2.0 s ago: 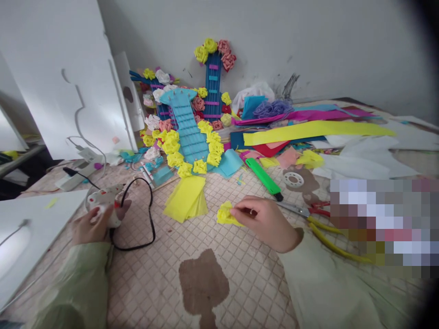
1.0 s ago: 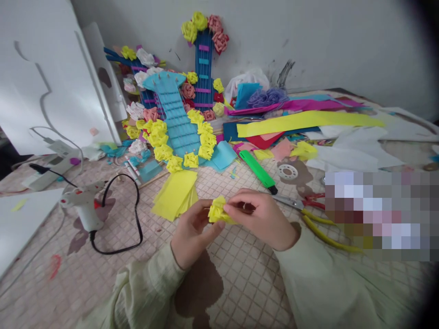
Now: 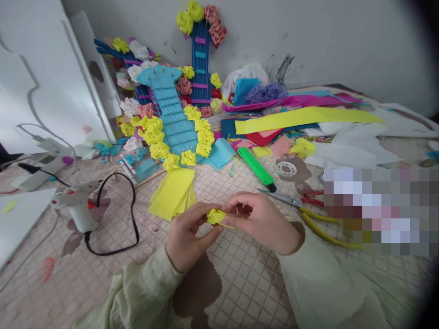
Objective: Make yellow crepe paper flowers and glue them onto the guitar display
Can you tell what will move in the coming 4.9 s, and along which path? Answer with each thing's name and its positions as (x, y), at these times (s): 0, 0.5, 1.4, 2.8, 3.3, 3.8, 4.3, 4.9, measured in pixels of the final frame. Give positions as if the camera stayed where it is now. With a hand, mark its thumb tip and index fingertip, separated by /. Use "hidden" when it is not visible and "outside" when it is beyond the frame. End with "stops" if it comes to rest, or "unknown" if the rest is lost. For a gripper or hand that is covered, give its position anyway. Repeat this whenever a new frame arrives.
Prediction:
yellow crepe paper flower: (216, 218) (215, 212) (216, 217) (220, 221) (219, 222) (219, 226) (221, 223) (223, 226)
left hand: (222, 227)/(223, 208) (220, 219)/(216, 206) (219, 219)/(218, 208) (217, 215)/(220, 214) (215, 214)/(218, 214) (215, 213)/(217, 217) (217, 220)/(220, 213) (216, 218)/(220, 216)
right hand: (223, 218)/(225, 218) (226, 206)/(223, 213) (227, 216)/(225, 219) (225, 212)/(215, 214) (226, 212)/(214, 211) (223, 213)/(210, 215) (224, 212)/(218, 216) (221, 215)/(218, 218)

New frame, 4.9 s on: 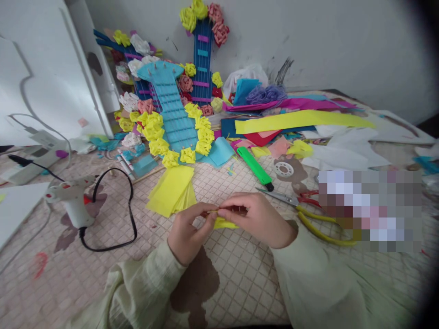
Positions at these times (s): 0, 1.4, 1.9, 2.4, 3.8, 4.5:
white hot glue gun: (71, 197) (71, 197) (109, 220) (165, 255) (179, 247) (182, 247)
yellow crepe paper flower: (222, 222) (221, 216) (222, 215) (222, 214) (226, 212) (226, 212)
left hand: (216, 214)/(220, 213) (68, 218)/(47, 229) unknown
right hand: (221, 212)/(217, 215) (227, 206)/(224, 214) (226, 205)/(223, 213) (225, 205)/(222, 210) (226, 200)/(222, 207) (227, 200)/(223, 205)

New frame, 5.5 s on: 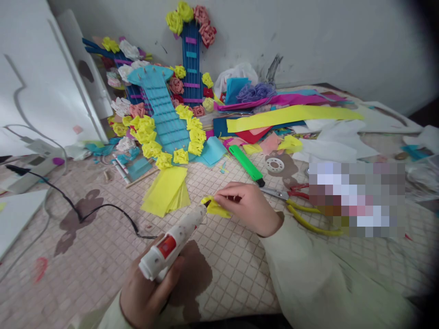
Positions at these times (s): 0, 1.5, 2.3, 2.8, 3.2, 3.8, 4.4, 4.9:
white hot glue gun: (173, 243) (58, 208) stops
yellow crepe paper flower: (215, 207) (209, 212) (207, 213) (203, 212) (200, 212) (200, 212) (201, 211) (202, 204)
left hand: (174, 260)/(177, 244) (52, 255)/(56, 240) (211, 220)/(205, 206) (209, 219)/(206, 205) (208, 216)/(202, 205) (206, 213)/(200, 205) (206, 214)/(202, 199) (204, 211)/(196, 201)
right hand: (216, 197)/(213, 204) (214, 202)/(211, 207) (214, 205)/(209, 208) (210, 211)/(209, 207) (210, 210)/(209, 212) (214, 209)/(201, 211) (215, 208)/(204, 211) (213, 203)/(214, 197)

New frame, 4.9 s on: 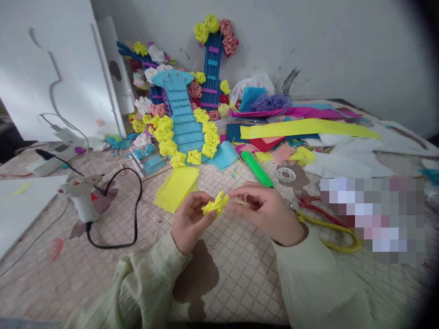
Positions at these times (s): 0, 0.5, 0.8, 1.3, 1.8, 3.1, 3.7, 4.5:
yellow crepe paper flower: (216, 205) (243, 196) (234, 200) (226, 209) (226, 210) (230, 228) (236, 221) (227, 208)
thin wooden skewer: (237, 202) (244, 199) (248, 198) (242, 203) (241, 205) (245, 210) (271, 201) hidden
left hand: (218, 212)/(210, 200) (245, 203)/(244, 196) (234, 209)/(235, 196) (227, 217)/(231, 204) (227, 219)/(232, 203) (233, 216)/(233, 216) (225, 220)/(230, 221) (234, 216)/(229, 208)
right hand: (229, 205)/(229, 199) (241, 193)/(238, 189) (241, 200)/(239, 197) (234, 209)/(233, 203) (235, 213)/(229, 204) (234, 216)/(242, 214) (246, 222)/(240, 209) (232, 215)/(236, 213)

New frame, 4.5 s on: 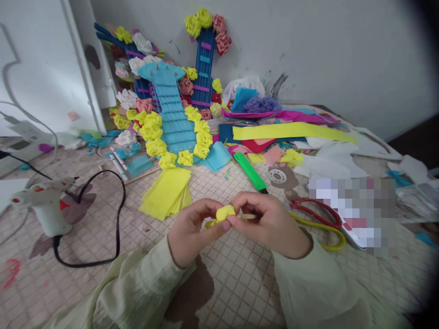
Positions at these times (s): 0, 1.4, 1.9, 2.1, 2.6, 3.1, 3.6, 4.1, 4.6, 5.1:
thin wooden skewer: hidden (289, 205) (290, 203) (289, 203) (235, 211) (237, 207) (232, 207) (231, 209) (235, 209) (239, 210)
left hand: (232, 224)/(226, 215) (217, 211)/(217, 205) (217, 210)/(217, 206) (216, 208)/(216, 208) (219, 214)/(220, 212) (219, 216)/(221, 209) (216, 213)/(220, 208) (217, 213)/(220, 208) (217, 212)/(221, 206) (219, 210)/(219, 203)
right hand: (229, 223)/(234, 220) (233, 206)/(221, 204) (239, 208)/(219, 210) (235, 208)/(218, 210) (225, 212)/(223, 199) (228, 207)/(226, 200) (224, 211)/(222, 204) (223, 213)/(220, 204) (223, 211)/(221, 203) (224, 211)/(222, 199)

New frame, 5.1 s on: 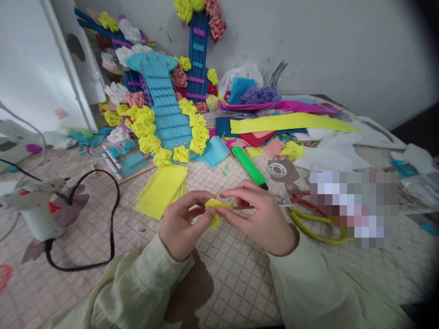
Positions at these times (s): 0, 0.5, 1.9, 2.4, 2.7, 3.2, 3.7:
white hot glue gun: (34, 205) (34, 205) (34, 205) (22, 206) (73, 229) (194, 286) (197, 275)
left hand: (215, 208)/(216, 201) (222, 217)/(217, 197) (69, 250)/(64, 235) (66, 207)/(54, 219) unknown
right hand: (221, 208)/(219, 197) (220, 209)/(219, 201) (223, 205)/(220, 205) (224, 205)/(220, 206) stops

